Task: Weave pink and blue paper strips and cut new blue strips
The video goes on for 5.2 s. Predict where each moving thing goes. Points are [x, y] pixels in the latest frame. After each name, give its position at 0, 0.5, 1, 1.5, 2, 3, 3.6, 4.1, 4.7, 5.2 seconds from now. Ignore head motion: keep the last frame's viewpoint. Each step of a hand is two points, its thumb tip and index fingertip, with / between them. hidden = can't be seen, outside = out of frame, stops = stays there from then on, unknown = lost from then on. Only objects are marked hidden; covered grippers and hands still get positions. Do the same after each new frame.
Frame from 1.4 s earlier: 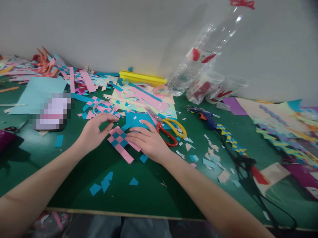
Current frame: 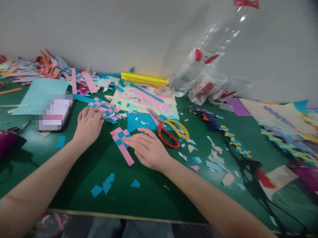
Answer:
thin roll of tape: [103, 109] [110, 108] [113, 119] [115, 121] [115, 123] [116, 129] [122, 131] [124, 134] [100, 108] [102, 109]
left hand: [102, 120]/[106, 115] [112, 122]/[115, 121] [121, 131]/[121, 131] [123, 133]/[123, 133] [125, 136]/[124, 133] [125, 138]/[120, 140] [125, 142]/[126, 146] [127, 144]/[126, 147] [110, 121]/[112, 108] [124, 141]/[129, 142]
right hand: [136, 146]/[123, 144] [131, 148]/[125, 131] [129, 150]/[126, 130] [133, 147]/[129, 130] [134, 143]/[131, 132] [132, 143]/[129, 141] [131, 142]/[131, 146] [134, 147]/[131, 154] [135, 142]/[125, 142] [134, 142]/[135, 147]

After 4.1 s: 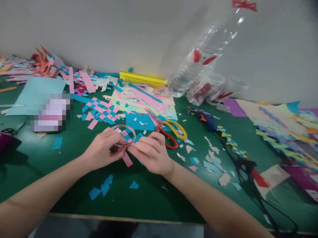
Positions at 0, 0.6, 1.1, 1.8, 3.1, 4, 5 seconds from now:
thin roll of tape: [123, 136] [98, 109] stops
left hand: [126, 145]/[125, 148] [108, 121]/[110, 109] [122, 142]/[128, 143] [123, 143]/[127, 143] [119, 149]/[125, 144] [119, 150]/[124, 144] [122, 144]/[116, 145]
right hand: [133, 148]/[130, 156] [134, 144]/[124, 144] [133, 143]/[134, 149] [132, 145]/[129, 147] [129, 163]/[127, 162] [137, 156]/[133, 158] [125, 153]/[126, 153]

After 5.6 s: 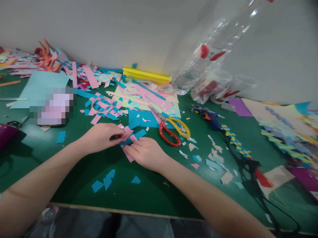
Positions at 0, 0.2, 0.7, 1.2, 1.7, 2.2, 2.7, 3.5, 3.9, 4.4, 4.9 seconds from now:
small pink and blue paper weave: [127, 137] [127, 137] [128, 136] [127, 136] [127, 136] [127, 138] [128, 145] [125, 145] stops
left hand: [124, 140]/[120, 140] [124, 139]/[119, 141] [125, 140]/[123, 139] [123, 142]/[127, 139] [120, 142]/[120, 142] [127, 152]/[127, 140] [133, 162]/[132, 132] [134, 162]/[134, 123] stops
right hand: [129, 147]/[127, 148] [128, 146]/[127, 147] [131, 156]/[125, 147] [129, 155]/[125, 148] [129, 154]/[127, 150] [129, 149]/[126, 147] [124, 148]/[129, 152] stops

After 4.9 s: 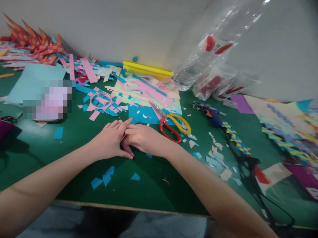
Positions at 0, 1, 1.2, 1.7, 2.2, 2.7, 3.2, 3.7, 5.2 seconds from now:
small pink and blue paper weave: [125, 143] [123, 141] [124, 141] [125, 141] [124, 143] [125, 142] [126, 139] [124, 134] [124, 134]
left hand: [131, 159]/[132, 119] [132, 159]/[131, 120] [132, 158]/[133, 120] [132, 159]/[133, 121] [132, 159]/[134, 120] [133, 158]/[133, 121] [126, 142]/[133, 128] [121, 138]/[124, 135] [119, 140]/[127, 133]
right hand: [125, 147]/[127, 150] [124, 145]/[127, 146] [124, 145]/[126, 148] [125, 146]/[129, 149] [126, 145]/[128, 148] [126, 147]/[130, 148] [132, 149]/[136, 152] [126, 147]/[128, 147] [124, 143]/[123, 146]

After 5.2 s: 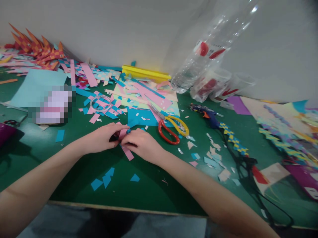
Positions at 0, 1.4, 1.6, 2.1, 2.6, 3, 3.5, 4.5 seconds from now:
left hand: [119, 141]/[127, 135] [119, 141]/[120, 141] stops

